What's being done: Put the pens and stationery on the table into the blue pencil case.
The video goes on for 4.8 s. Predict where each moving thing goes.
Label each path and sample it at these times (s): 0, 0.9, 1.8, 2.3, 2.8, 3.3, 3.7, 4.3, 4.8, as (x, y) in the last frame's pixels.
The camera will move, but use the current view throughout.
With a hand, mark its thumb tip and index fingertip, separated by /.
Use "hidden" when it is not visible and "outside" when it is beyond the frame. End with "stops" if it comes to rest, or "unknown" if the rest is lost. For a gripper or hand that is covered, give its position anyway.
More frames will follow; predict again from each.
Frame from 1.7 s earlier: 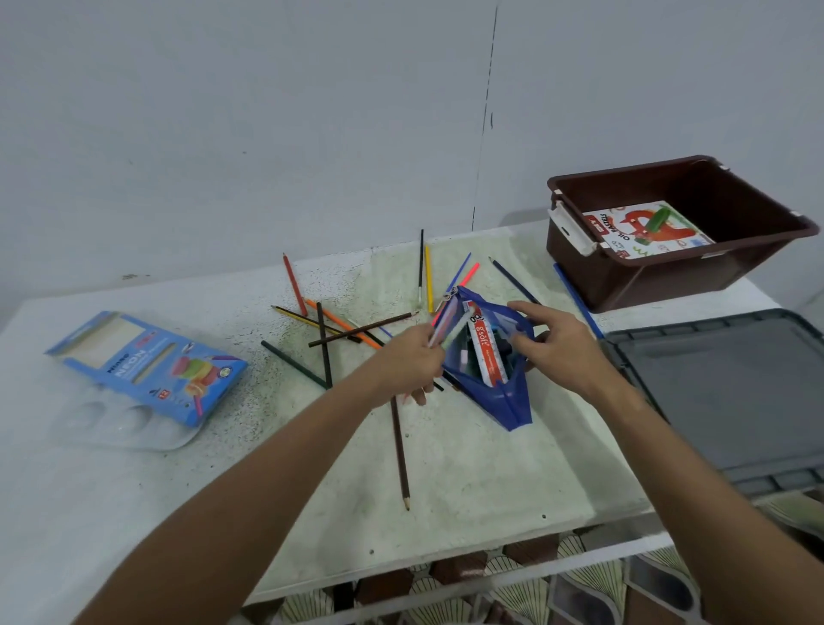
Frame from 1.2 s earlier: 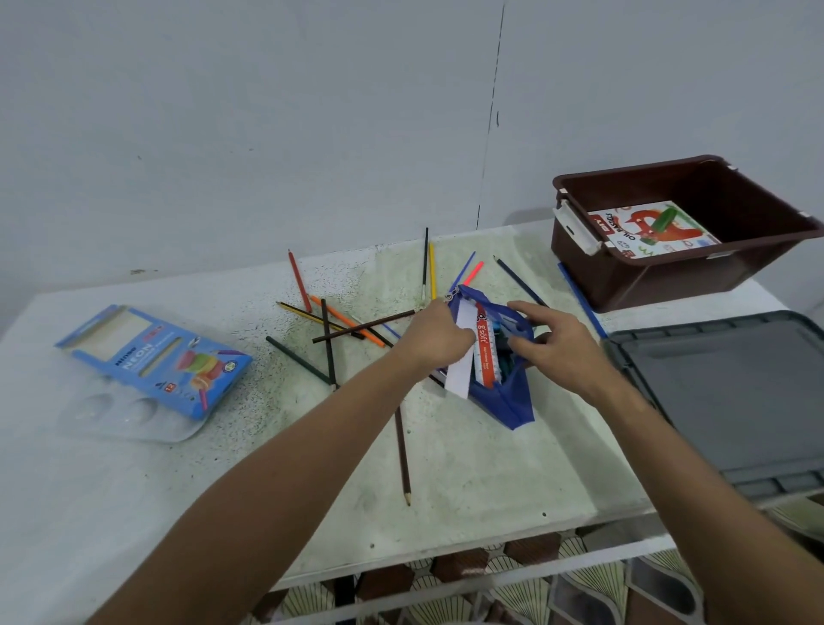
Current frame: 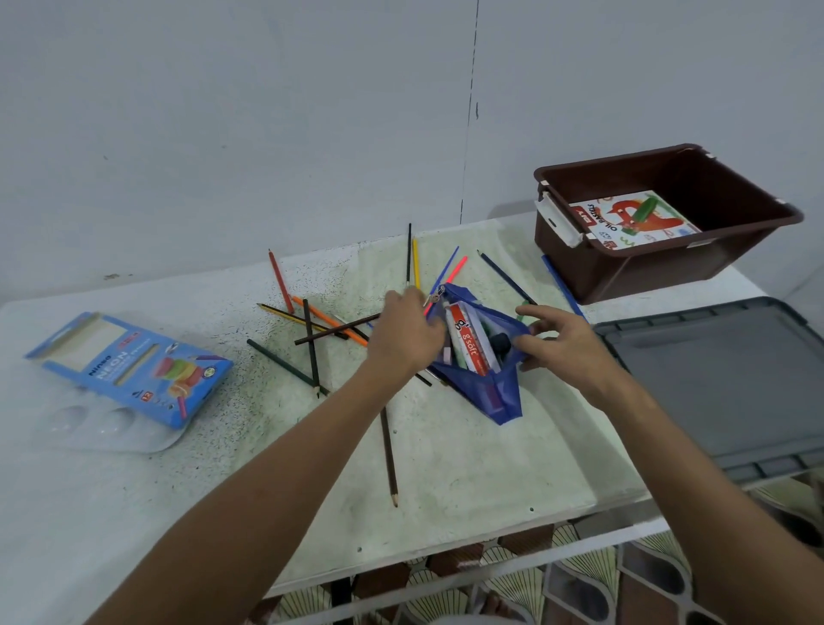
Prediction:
blue pencil case: (479, 354) (418, 342) (413, 344) (408, 346) (411, 347) (413, 346) (410, 346) (409, 352) (405, 354)
yellow and black striped pencil: (304, 322) (304, 322) (307, 335) (257, 308) (271, 316) (380, 335) (403, 340) stops
left hand: (440, 310)/(427, 302) (371, 308)/(381, 314) (278, 330)/(287, 325) (223, 314)/(233, 307) (236, 330)/(243, 325) (389, 339)/(378, 342) (376, 284)/(366, 278) (386, 287)/(387, 276) (386, 294)/(377, 310)
right hand: (516, 338)/(513, 310) (451, 334)/(436, 315) (443, 331)/(436, 298) (430, 334)/(431, 296) (434, 339)/(433, 298) (431, 342)/(433, 298) (439, 320)/(436, 291) (400, 283)/(386, 262) (406, 277)/(398, 272)

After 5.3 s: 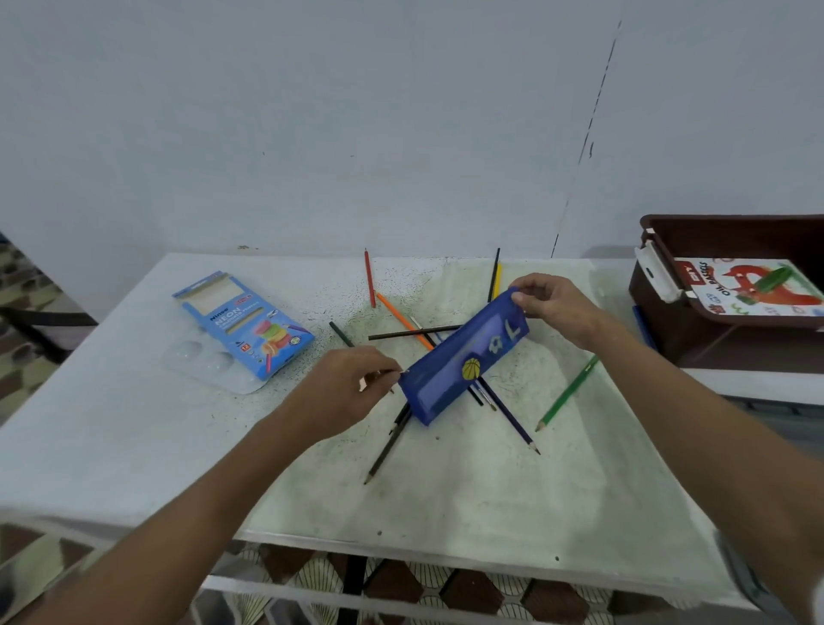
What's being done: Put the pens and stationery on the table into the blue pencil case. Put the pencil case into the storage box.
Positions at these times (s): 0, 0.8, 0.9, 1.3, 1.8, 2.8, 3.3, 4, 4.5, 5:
blue pencil case: (465, 358) (617, 214) (675, 214) (817, 238) (768, 249) (812, 279) (790, 299) (787, 303) (807, 303) (793, 303)
oil pastels box: (752, 286) (752, 286) (752, 286) (752, 286) (752, 286) (801, 249) (800, 248) (799, 246) (794, 249) (803, 234)
left hand: (396, 372)/(403, 367) (533, 212)/(541, 220) (605, 213)/(602, 214) (750, 266)/(707, 189) (709, 256)/(700, 227) (753, 258)/(726, 258) (790, 305)/(733, 280) (741, 304)/(722, 264) (734, 301)/(706, 309) (714, 285)/(684, 288)
right hand: (515, 298)/(510, 294) (703, 198)/(686, 189) (744, 205)/(741, 182) outside outside outside outside outside outside outside

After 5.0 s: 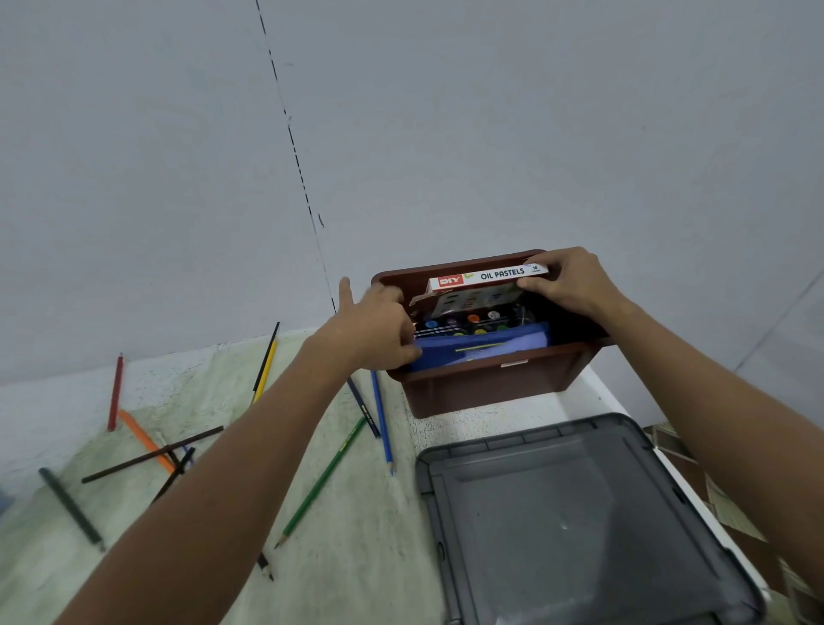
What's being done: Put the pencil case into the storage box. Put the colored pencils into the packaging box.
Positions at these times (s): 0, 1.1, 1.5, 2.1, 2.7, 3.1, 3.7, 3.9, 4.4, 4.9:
blue pencil case: (479, 347) (425, 356) (406, 359) hidden hidden hidden hidden hidden hidden hidden
oil pastels box: (488, 277) (480, 328) (470, 327) stops
light blue colored pencil box: outside outside outside outside outside (71, 455) (195, 556) outside outside (158, 614)
left hand: (420, 341)/(402, 346) (445, 358)/(443, 325) (403, 335)/(396, 303) outside outside outside outside/(9, 544) outside outside (36, 613)/(38, 591)
right hand: (521, 281)/(519, 269) (508, 345)/(513, 312) (450, 332)/(453, 299) outside outside (5, 550)/(50, 437) outside/(206, 509) outside/(185, 576) outside/(170, 615) outside/(194, 538)

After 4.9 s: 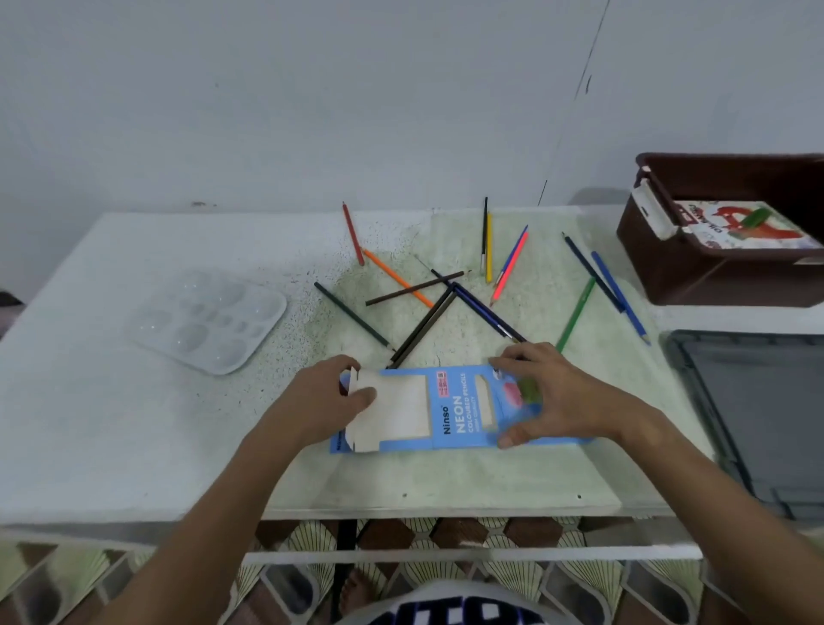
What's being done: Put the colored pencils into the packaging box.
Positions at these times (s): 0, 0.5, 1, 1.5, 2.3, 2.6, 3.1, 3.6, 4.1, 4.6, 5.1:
red pencil: (353, 233) (353, 233) (353, 234) (352, 230) (371, 253) (375, 258) (374, 247) (320, 206) (368, 382) (308, 402) (371, 418)
orange pencil: (398, 278) (398, 278) (398, 278) (398, 278) (388, 293) (391, 293) (391, 278) (354, 236) (415, 396) (361, 401) (382, 387)
neon pink pencil: (509, 268) (509, 268) (509, 268) (518, 275) (528, 245) (500, 256) (501, 254) (484, 266) (466, 384) stops
yellow pencil: (489, 247) (489, 247) (489, 247) (489, 247) (489, 247) (489, 247) (493, 255) (475, 263) (458, 388) stops
left hand: (374, 382)/(362, 369) (318, 290)/(322, 275) (363, 227)/(348, 227) (358, 231)/(349, 244) (376, 258)/(374, 259) (379, 256)/(375, 259) (381, 244)/(378, 249) (334, 210)/(331, 209) (372, 372)/(376, 378) (313, 386)/(315, 401) (376, 416)/(355, 377)
right hand: (498, 444)/(485, 357) (416, 269)/(413, 266) (507, 227)/(511, 240) (525, 247)/(518, 242) (517, 236)/(515, 235) (500, 240)/(500, 249) (495, 249)/(498, 237) (463, 251)/(460, 246) (433, 380)/(435, 384) (436, 391)/(436, 392) (434, 393)/(430, 385)

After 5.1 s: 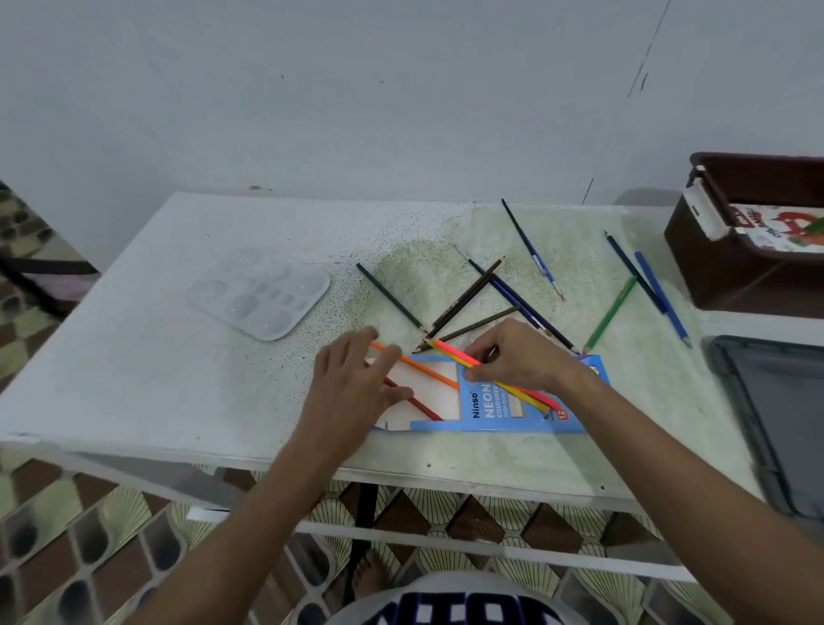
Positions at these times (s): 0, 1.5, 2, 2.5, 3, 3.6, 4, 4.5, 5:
red pencil: (402, 393) (421, 387) (438, 373) (433, 370) (428, 367) (428, 367) (425, 369) (423, 385) (424, 363)
orange pencil: (415, 365) (423, 381) (438, 368) (433, 365) (428, 362) (428, 362) (425, 364) (421, 378) (424, 361)
neon pink pencil: (496, 375) (497, 379) (484, 375) (469, 367) (438, 372) (430, 376) (426, 376) (427, 391) (424, 368)
yellow pencil: (489, 378) (488, 381) (483, 378) (466, 372) (438, 378) (430, 382) (426, 382) (427, 398) (426, 375)
left hand: (407, 390)/(390, 353) (419, 393)/(414, 374) (426, 373)/(418, 378) (442, 383)/(450, 351) (395, 379)/(402, 360) (402, 389)/(403, 387) (403, 377)/(397, 370) (405, 393)/(394, 378) (409, 368)/(404, 353)
right hand: (464, 375)/(460, 367) (472, 379)/(465, 365) (474, 378)/(464, 370) (473, 379)/(463, 362) (477, 412)/(468, 351) (466, 430)/(454, 350) stops

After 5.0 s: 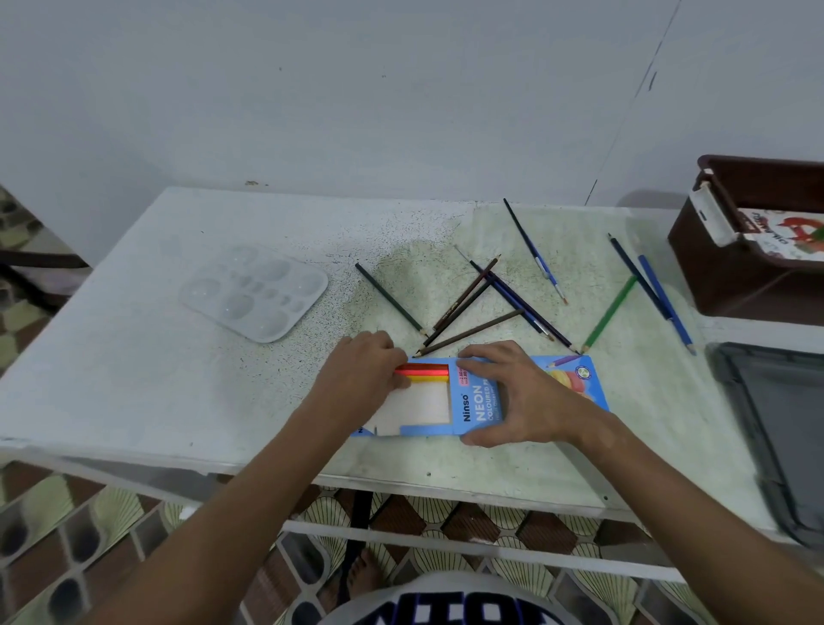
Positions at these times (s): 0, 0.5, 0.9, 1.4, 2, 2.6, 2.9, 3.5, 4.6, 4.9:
dark green pencil: (391, 299) (391, 299) (393, 302) (421, 275) (432, 298) (388, 296) (387, 287) (365, 374) (396, 388) (416, 387)
dark brown pencil: (466, 294) (466, 294) (466, 294) (466, 294) (448, 289) (403, 286) (395, 273) (358, 358) (393, 383) (416, 383)
black pencil: (457, 313) (457, 313) (457, 313) (457, 313) (457, 313) (445, 322) (444, 316) (466, 367) (473, 364) (473, 362)
brown pencil: (469, 332) (469, 332) (475, 329) (474, 327) (466, 325) (447, 325) (444, 318) (471, 370) (477, 370) (477, 367)
left hand: (409, 372)/(403, 357) (410, 345)/(404, 346) (380, 300)/(399, 291) (413, 282)/(412, 278) (445, 296)/(440, 299) (402, 300)/(393, 290) (400, 288)/(392, 275) (380, 360)/(346, 357) (424, 391)/(417, 387) (407, 399)/(407, 373)
right hand: (463, 438)/(454, 356) (464, 411)/(461, 350) (531, 308)/(525, 300) (501, 327)/(497, 307) (476, 326)/(468, 299) (460, 325)/(450, 310) (458, 320)/(455, 318) (459, 367)/(460, 364) (466, 366)/(468, 363) (469, 364)/(471, 360)

